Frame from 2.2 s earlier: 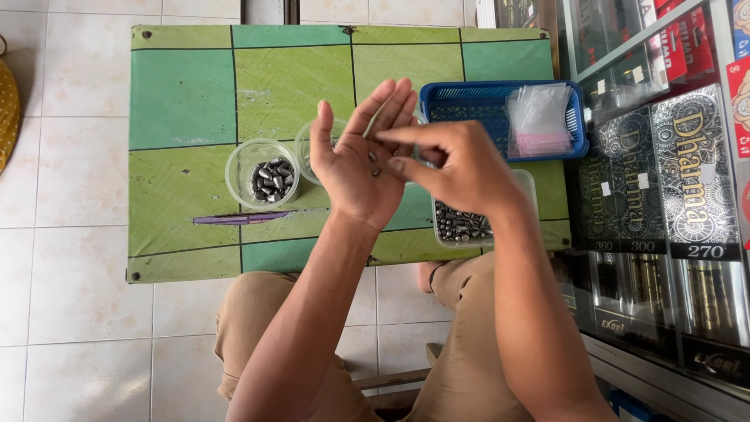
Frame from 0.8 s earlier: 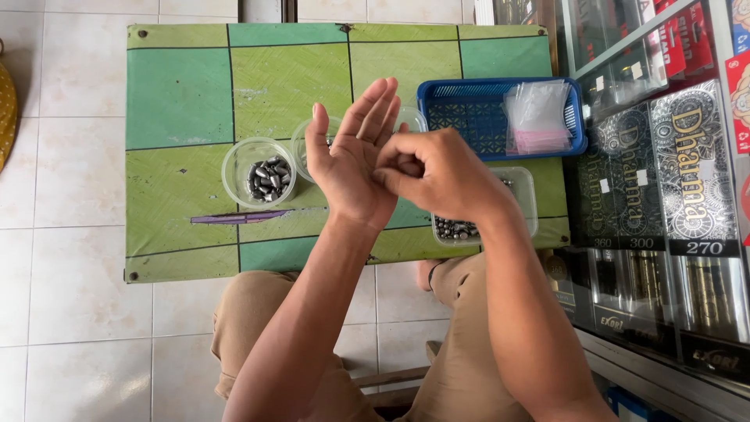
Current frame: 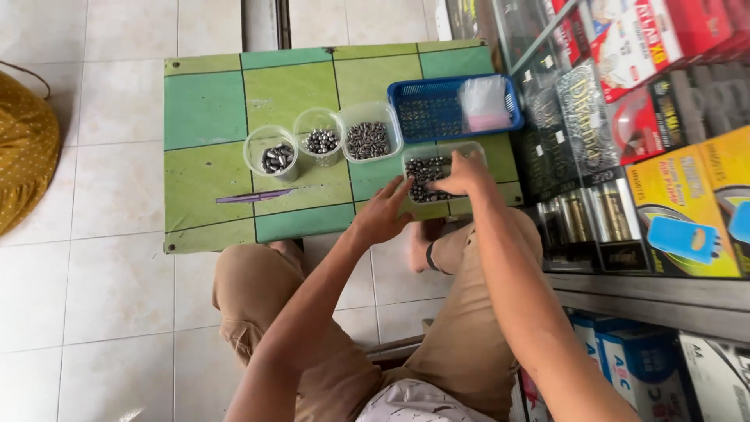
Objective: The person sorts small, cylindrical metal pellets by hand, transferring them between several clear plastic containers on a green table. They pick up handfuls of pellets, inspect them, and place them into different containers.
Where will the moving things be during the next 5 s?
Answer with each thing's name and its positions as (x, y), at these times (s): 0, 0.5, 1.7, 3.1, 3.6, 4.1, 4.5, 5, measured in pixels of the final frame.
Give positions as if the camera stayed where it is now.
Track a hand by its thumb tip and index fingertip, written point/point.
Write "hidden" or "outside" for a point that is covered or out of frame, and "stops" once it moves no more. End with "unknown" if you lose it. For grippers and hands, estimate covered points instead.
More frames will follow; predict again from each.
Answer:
left hand: (408, 215)/(413, 176) (416, 205)/(411, 189) (396, 206)/(395, 175) (408, 212)/(396, 180) (413, 212)/(398, 180) (413, 212)/(399, 176) (418, 211)/(401, 175) (417, 206)/(401, 173)
right hand: (421, 182)/(457, 155) (422, 197)/(439, 161) (405, 203)/(442, 158) (409, 207)/(438, 163) (414, 205)/(437, 165) (411, 204)/(428, 163) (404, 197)/(416, 158) (411, 187)/(414, 176)

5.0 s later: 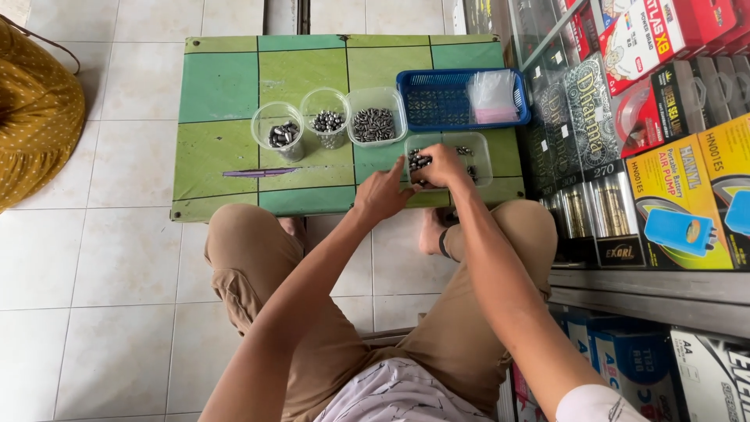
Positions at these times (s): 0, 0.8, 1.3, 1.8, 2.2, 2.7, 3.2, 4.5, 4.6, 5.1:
handful of metal pellets: (420, 162) (444, 139) (442, 147) (437, 149) (438, 149) (439, 150) hidden (385, 167) stops
left hand: (415, 191)/(403, 158) (432, 132)/(448, 134) (431, 136)/(446, 131) (432, 137)/(442, 134) (437, 137)/(444, 138) (439, 132)/(448, 134) (442, 130)/(451, 134) (376, 147)/(387, 145) stops
right hand: (412, 175)/(416, 165) (431, 148)/(438, 134) (431, 149)/(433, 134) (424, 150)/(427, 137) (428, 137)/(431, 129) (432, 132)/(435, 132) (445, 125)/(442, 114) (402, 176)/(422, 140) (401, 175)/(416, 140) (406, 165)/(408, 160)

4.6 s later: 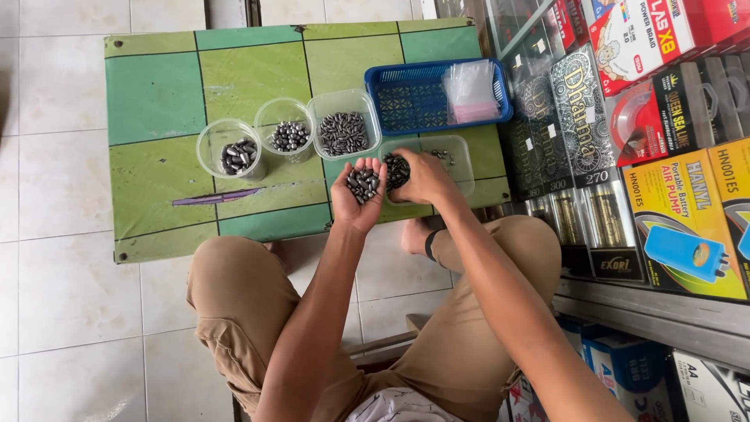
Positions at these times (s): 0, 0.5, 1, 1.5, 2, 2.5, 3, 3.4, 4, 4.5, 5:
handful of metal pellets: (362, 184) (363, 185) (370, 181) (409, 170) (413, 161) (409, 165) (412, 162) (380, 167) (363, 181) (364, 179) (369, 177)
left hand: (350, 161)/(363, 159) (350, 163)/(363, 159) (354, 160)/(373, 154) (397, 149)/(415, 147) (407, 141)/(420, 140) (405, 140)/(417, 138) (404, 140)/(417, 137) (368, 140)/(382, 140) (351, 156)/(364, 155) (350, 154)/(364, 152) (356, 151)/(369, 148)
right hand: (381, 196)/(393, 152) (385, 183)/(387, 176) (395, 179)/(402, 173) (424, 168)/(421, 157) (415, 165)/(415, 154) (428, 158)/(415, 152) (430, 130)/(426, 126) (406, 192)/(409, 143) (389, 182)/(379, 155) (390, 181)/(385, 168) (397, 158)/(408, 174)

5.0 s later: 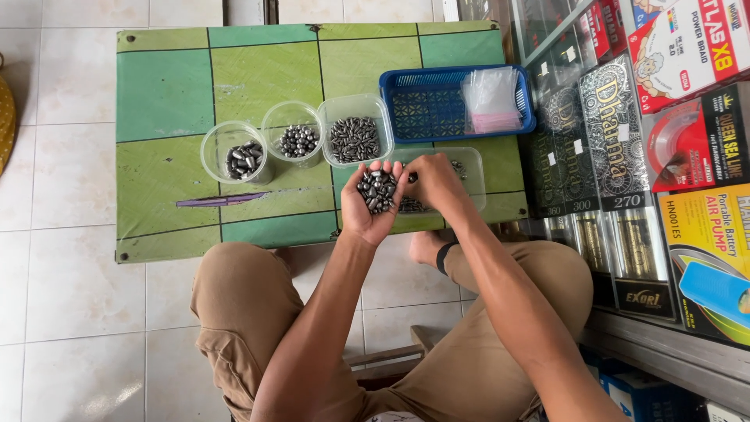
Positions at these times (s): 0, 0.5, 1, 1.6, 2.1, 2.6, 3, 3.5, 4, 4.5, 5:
handful of metal pellets: (377, 190) (395, 185) (415, 182) (418, 179) (417, 175) (418, 181) (397, 179) (374, 183) (383, 182) (393, 183) (401, 181)
left hand: (366, 162)/(380, 160) (383, 157)/(400, 157) (407, 154)/(422, 153) (411, 154)/(426, 153) (411, 152)/(424, 152) (409, 153)/(421, 152) (385, 150)/(397, 147) (359, 156)/(372, 153) (369, 154)/(381, 151) (381, 155)/(396, 153) (390, 154)/(402, 155)
right hand: (408, 171)/(419, 189) (436, 170)/(426, 157) (430, 177)/(420, 164) (436, 181)/(421, 172) (418, 196)/(415, 191) (464, 171)/(459, 163) (407, 203)/(421, 168) (395, 184)/(403, 188) (413, 169)/(414, 177) (409, 177)/(399, 163) (397, 185)/(402, 170)

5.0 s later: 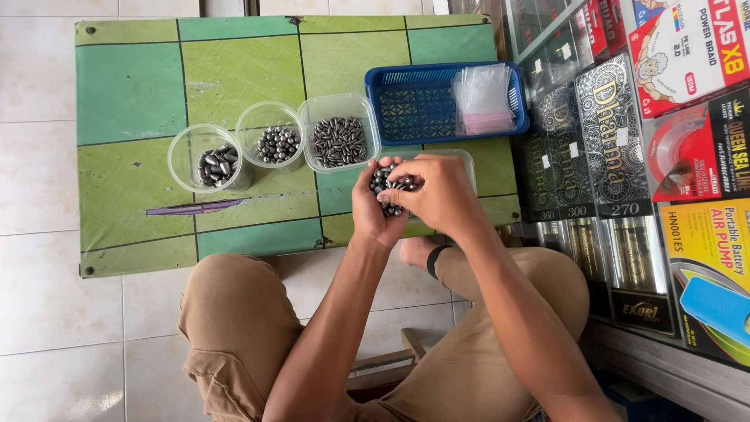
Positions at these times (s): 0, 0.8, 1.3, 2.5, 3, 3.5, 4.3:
handful of metal pellets: (388, 188) (388, 177) (376, 178) (177, 134) (177, 132) (184, 132) (187, 143)
left hand: (376, 159)/(389, 160) (374, 155)/(388, 154) (359, 145)/(373, 141) (136, 103)/(149, 92) (133, 103)/(149, 94) (143, 105)/(156, 91) (142, 119)/(158, 106)
right hand: (383, 195)/(388, 179) (396, 206)/(374, 198) (416, 142)/(416, 126) (219, 116)/(226, 97) (163, 159)/(155, 152) (194, 152)/(198, 135) (201, 126)/(204, 111)

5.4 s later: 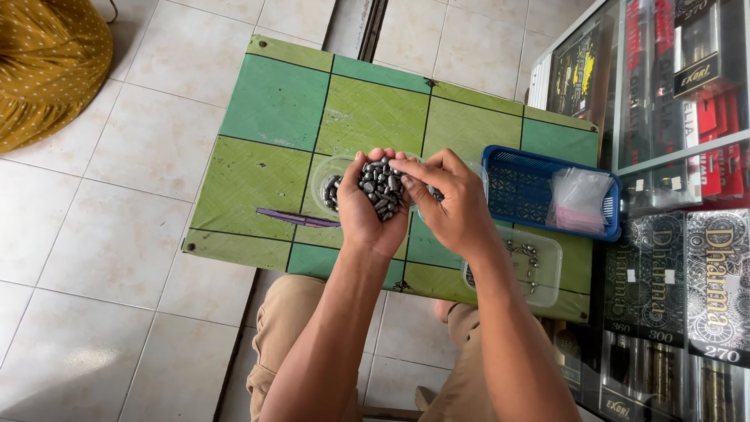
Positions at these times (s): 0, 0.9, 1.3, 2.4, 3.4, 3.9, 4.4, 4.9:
handful of metal pellets: (381, 188) (381, 198) (393, 206) (352, 193) (323, 190) (339, 188) (388, 192) (392, 194)
left hand: (364, 151)/(382, 148) (367, 165)/(382, 169) (375, 169)/(395, 170) (333, 160)/(349, 155) (298, 159)/(315, 152) (317, 158)/(335, 150) (369, 161)/(387, 156) (377, 161)/(393, 156)
right hand: (407, 174)/(395, 162) (406, 183)/(388, 169) (407, 174)/(406, 170) (372, 187)/(377, 181) (341, 200)/(340, 186) (431, 161)/(436, 170) (430, 213)/(432, 193) (432, 204)/(429, 202)

